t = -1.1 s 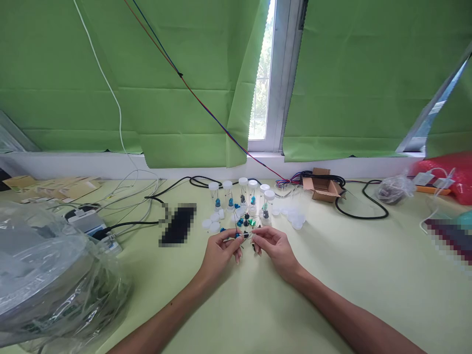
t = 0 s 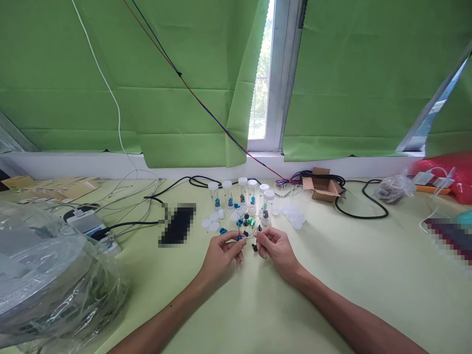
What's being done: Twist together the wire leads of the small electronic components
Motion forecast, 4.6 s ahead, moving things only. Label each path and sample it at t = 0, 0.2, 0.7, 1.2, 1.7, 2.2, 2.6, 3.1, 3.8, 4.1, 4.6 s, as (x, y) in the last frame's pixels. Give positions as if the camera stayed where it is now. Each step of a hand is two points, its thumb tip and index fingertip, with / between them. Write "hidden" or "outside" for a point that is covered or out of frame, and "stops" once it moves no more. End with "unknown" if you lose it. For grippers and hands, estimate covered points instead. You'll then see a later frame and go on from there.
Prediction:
right hand: (258, 232)/(259, 243) (259, 230)/(259, 242) (259, 229)/(260, 240) (258, 232)/(258, 233) (256, 234)/(257, 239) (256, 234)/(254, 234) (256, 236)/(250, 231) (255, 239)/(251, 236) (257, 234)/(258, 244) (261, 230)/(257, 241) (258, 232)/(257, 234)

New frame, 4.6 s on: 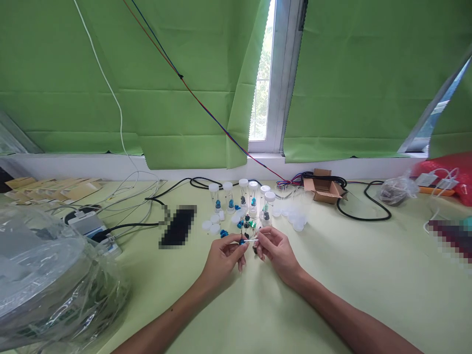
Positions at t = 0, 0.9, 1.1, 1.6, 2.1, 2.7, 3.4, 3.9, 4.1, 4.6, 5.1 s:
left hand: (250, 244)/(250, 244) (247, 243)/(248, 241) (248, 243)/(248, 243) (248, 241)/(248, 241) (246, 240)/(245, 238) (244, 242)/(246, 234) (245, 244)/(245, 230) (246, 245)/(249, 237) (246, 246)/(249, 240) (249, 248)/(251, 246) (248, 244)/(248, 242)

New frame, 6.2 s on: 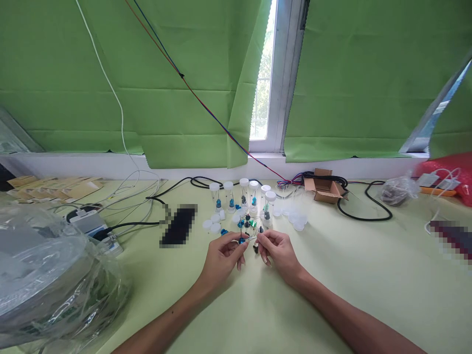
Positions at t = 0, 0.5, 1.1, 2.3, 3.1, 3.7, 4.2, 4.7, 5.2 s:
small blue component: (241, 240) (242, 241) (242, 242) (242, 242) (231, 231) (236, 237) (233, 236) (231, 235) (226, 232)
thin metal hex key: (252, 237) (253, 238) (253, 239) (253, 239) (261, 232) (264, 235) (271, 231) (272, 234) hidden
left hand: (248, 243)/(249, 240) (248, 244)/(249, 234) (249, 244)/(250, 239) (247, 245)/(251, 241) (239, 233)/(237, 230) (243, 237)/(241, 237) (240, 234)/(237, 229) (239, 234)/(239, 232) (236, 231)/(235, 228)
right hand: (258, 234)/(258, 246) (257, 234)/(258, 246) (257, 234)/(259, 247) (256, 234)/(259, 249) (263, 231)/(262, 240) (265, 236)/(261, 238) (272, 231)/(266, 226) (269, 232)/(263, 228) (263, 236)/(257, 233)

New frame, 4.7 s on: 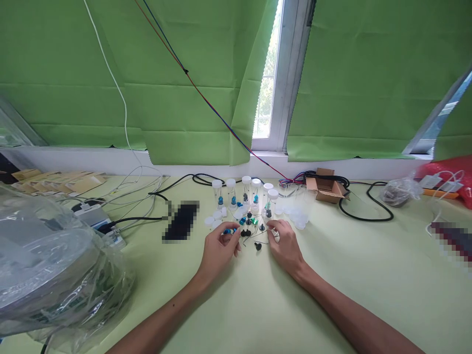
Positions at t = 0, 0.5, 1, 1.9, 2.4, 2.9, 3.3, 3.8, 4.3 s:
small blue component: (233, 231) (228, 228) (243, 238) (236, 234) (236, 234) (238, 235) (239, 234) (242, 235) (243, 235)
small black component: (258, 246) (258, 246) (258, 246) (253, 240) (255, 239) (255, 238) (251, 238) stops
left hand: (242, 230)/(241, 229) (238, 227)/(237, 225) (248, 240)/(249, 230) (239, 228)/(240, 230) (239, 228)/(239, 231) (240, 228)/(241, 231) (240, 227)/(241, 232) (243, 229)/(244, 231) (245, 232)/(245, 230)
right hand: (271, 230)/(264, 226) (265, 233)/(259, 230) (260, 235)/(255, 232) (253, 244)/(246, 239) (256, 243)/(251, 241) (257, 241)/(251, 238) (254, 243)/(248, 237) stops

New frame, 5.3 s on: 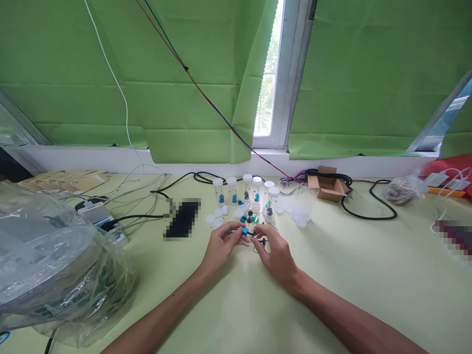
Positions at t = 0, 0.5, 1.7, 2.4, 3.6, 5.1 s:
right hand: (256, 239)/(253, 232) (257, 236)/(252, 236) (256, 237)/(252, 232) (255, 238)/(252, 234) (255, 237)/(255, 249) (254, 238)/(255, 249)

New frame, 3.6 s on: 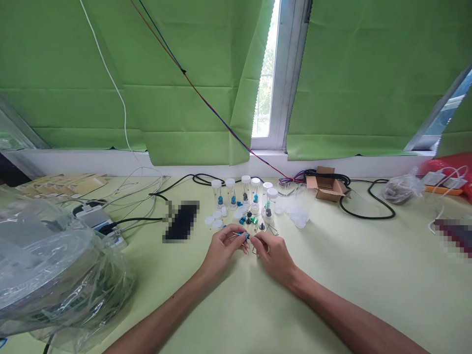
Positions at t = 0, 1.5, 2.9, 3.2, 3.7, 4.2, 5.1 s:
right hand: (254, 238)/(254, 250) (252, 239)/(254, 251) (250, 243)/(250, 238) (251, 242)/(250, 242) (254, 238)/(256, 254) (252, 244)/(250, 236) (254, 238)/(255, 251)

